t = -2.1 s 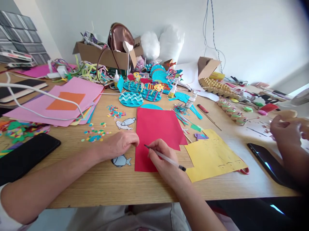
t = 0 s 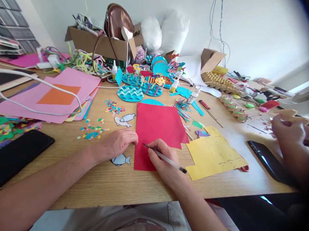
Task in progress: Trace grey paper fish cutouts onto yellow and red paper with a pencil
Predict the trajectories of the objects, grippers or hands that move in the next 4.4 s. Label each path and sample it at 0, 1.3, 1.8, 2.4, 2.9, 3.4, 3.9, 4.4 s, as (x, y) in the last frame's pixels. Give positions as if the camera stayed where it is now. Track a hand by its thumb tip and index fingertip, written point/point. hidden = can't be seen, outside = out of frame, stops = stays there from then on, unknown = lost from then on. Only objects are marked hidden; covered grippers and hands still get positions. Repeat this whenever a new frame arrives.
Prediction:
right hand: (150, 150)/(148, 150) (151, 155)/(149, 157) (150, 151)/(148, 152) (150, 152)/(147, 153) (151, 153)/(148, 155) (151, 154)/(149, 157) (148, 153)/(145, 152) (147, 152)/(145, 152)

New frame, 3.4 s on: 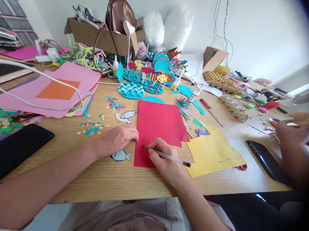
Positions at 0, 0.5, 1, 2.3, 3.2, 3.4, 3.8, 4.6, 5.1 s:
right hand: (151, 151)/(150, 153) (149, 149)/(146, 149) stops

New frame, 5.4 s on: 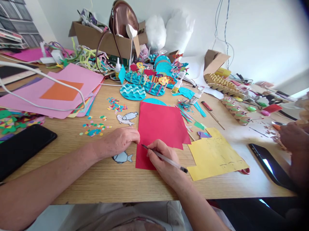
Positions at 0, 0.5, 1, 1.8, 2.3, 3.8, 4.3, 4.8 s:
clear pen with black ends: (165, 158) (178, 162) (183, 184) (188, 177) (184, 188) (167, 177) (168, 179) (171, 183)
left hand: (133, 137)/(138, 146) (131, 137)/(137, 146) (134, 140)/(135, 146) (139, 157)/(136, 160) (132, 155)/(138, 165) (138, 172)/(142, 169) stops
right hand: (150, 151)/(147, 152) (159, 150)/(157, 150) (167, 169)/(163, 162) (174, 164)/(169, 161) (165, 168)/(162, 169) (154, 164)/(149, 163) (154, 164)/(149, 165) (154, 169)/(151, 171)

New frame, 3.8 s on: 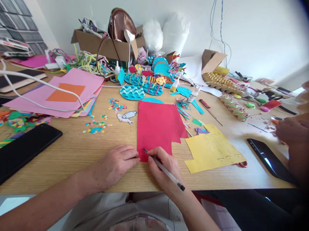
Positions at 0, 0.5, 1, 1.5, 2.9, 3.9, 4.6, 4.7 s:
right hand: (152, 157)/(147, 157) (152, 157)/(148, 158) (152, 162)/(149, 164) (152, 157)/(148, 158) (152, 161)/(149, 163) (153, 160)/(150, 162) stops

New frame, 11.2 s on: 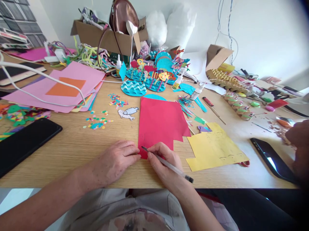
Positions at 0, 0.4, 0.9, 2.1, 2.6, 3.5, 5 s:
clear pen with black ends: (168, 164) (164, 164) (163, 164) (164, 165) (164, 165) (192, 171) (178, 172)
left hand: (135, 159)/(142, 158) (135, 158)/(141, 158) (134, 158)/(142, 158) (134, 158)/(142, 157) (134, 158)/(142, 158) (133, 157)/(142, 158) (148, 157)/(150, 158)
right hand: (151, 154)/(148, 156) (149, 155)/(146, 155) (148, 155)/(145, 155) (149, 154)/(145, 155) (149, 155)/(145, 155) (169, 153)/(167, 153) (162, 158)/(158, 157)

